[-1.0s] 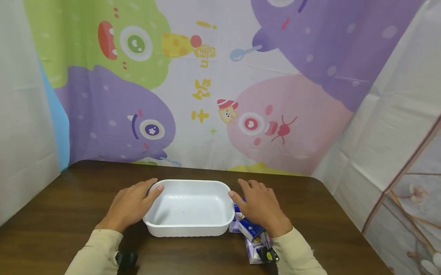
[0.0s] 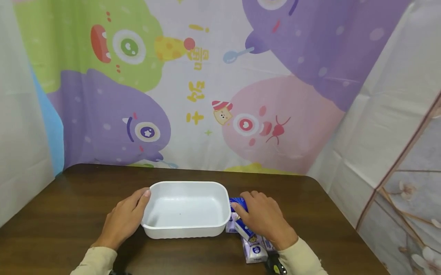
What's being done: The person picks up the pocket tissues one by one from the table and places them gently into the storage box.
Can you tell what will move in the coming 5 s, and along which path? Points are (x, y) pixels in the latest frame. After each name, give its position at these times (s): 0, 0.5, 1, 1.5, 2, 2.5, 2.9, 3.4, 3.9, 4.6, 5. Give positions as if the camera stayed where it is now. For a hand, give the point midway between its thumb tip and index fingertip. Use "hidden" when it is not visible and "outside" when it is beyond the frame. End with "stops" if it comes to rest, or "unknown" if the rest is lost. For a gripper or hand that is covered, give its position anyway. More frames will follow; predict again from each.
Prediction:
dark blue pocket tissue pack: (245, 228) (245, 228) (245, 228) (247, 227) (247, 225) (247, 222) (248, 219) (247, 216) (245, 211) (241, 204) (233, 202)
right hand: (234, 198) (237, 202) (240, 207) (241, 209) (239, 211) (239, 214) (239, 214) (240, 211) (241, 202) (238, 197) (229, 194)

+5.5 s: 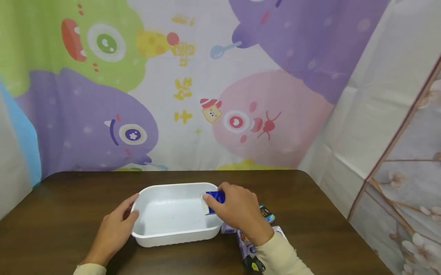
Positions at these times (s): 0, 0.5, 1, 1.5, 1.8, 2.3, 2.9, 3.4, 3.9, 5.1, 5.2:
dark blue pocket tissue pack: (214, 202) (199, 207) (189, 214) (179, 218) (177, 219) (177, 221) (175, 222) (170, 226) stops
right hand: (210, 192) (197, 197) (189, 204) (179, 208) (179, 209) (179, 213) (178, 214) (181, 216) (187, 208) (220, 201) (223, 201)

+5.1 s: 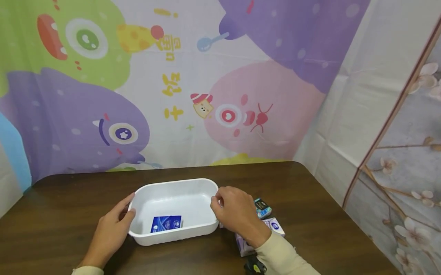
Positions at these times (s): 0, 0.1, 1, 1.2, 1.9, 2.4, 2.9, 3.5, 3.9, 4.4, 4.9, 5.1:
right hand: (215, 197) (218, 196) (231, 192) (233, 193) (239, 192) (246, 194) (252, 196) (256, 199) stops

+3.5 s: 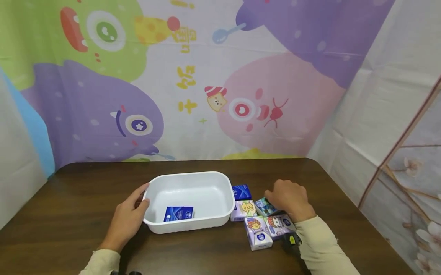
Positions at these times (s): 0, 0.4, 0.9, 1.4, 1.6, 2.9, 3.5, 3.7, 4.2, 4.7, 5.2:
teal floral tissue pack with black label: (266, 207) (266, 207) (266, 207) (266, 207) (266, 207) (263, 211) (262, 208) (260, 208) (260, 208) (255, 205) (251, 201)
right hand: (267, 195) (268, 195) (266, 196) (265, 196) (265, 196) (264, 197) (263, 193) (264, 193) (263, 189) (260, 185) (258, 180)

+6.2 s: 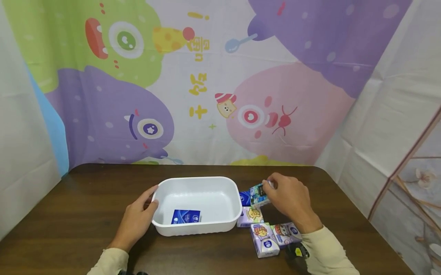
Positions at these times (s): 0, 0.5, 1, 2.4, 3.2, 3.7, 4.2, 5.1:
teal floral tissue pack with black label: (261, 194) (257, 188) (249, 187) (205, 204) (193, 208) (189, 210) (188, 210) (186, 212)
right hand: (261, 181) (261, 178) (255, 179) (213, 193) (203, 197) (200, 198) (197, 197) (196, 200)

